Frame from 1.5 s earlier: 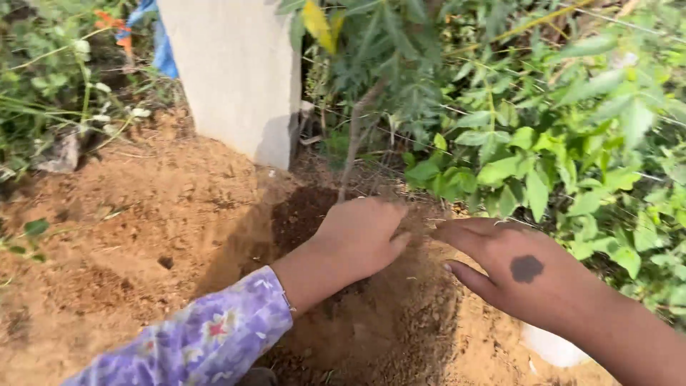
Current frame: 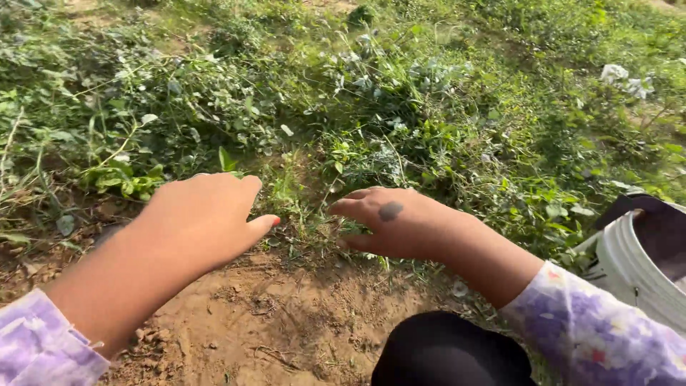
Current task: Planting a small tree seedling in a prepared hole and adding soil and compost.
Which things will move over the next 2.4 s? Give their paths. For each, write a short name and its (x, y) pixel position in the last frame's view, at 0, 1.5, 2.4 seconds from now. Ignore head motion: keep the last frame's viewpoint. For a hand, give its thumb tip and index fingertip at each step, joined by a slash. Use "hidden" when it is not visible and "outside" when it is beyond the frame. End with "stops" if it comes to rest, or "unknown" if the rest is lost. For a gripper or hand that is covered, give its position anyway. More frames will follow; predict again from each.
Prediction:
white plastic bucket with purple jug: (643, 263) (643, 263) (668, 281)
left hand: (275, 225)/(240, 210) (611, 202)/(572, 184) (618, 236)/(582, 203)
right hand: (344, 243)/(332, 210) outside outside

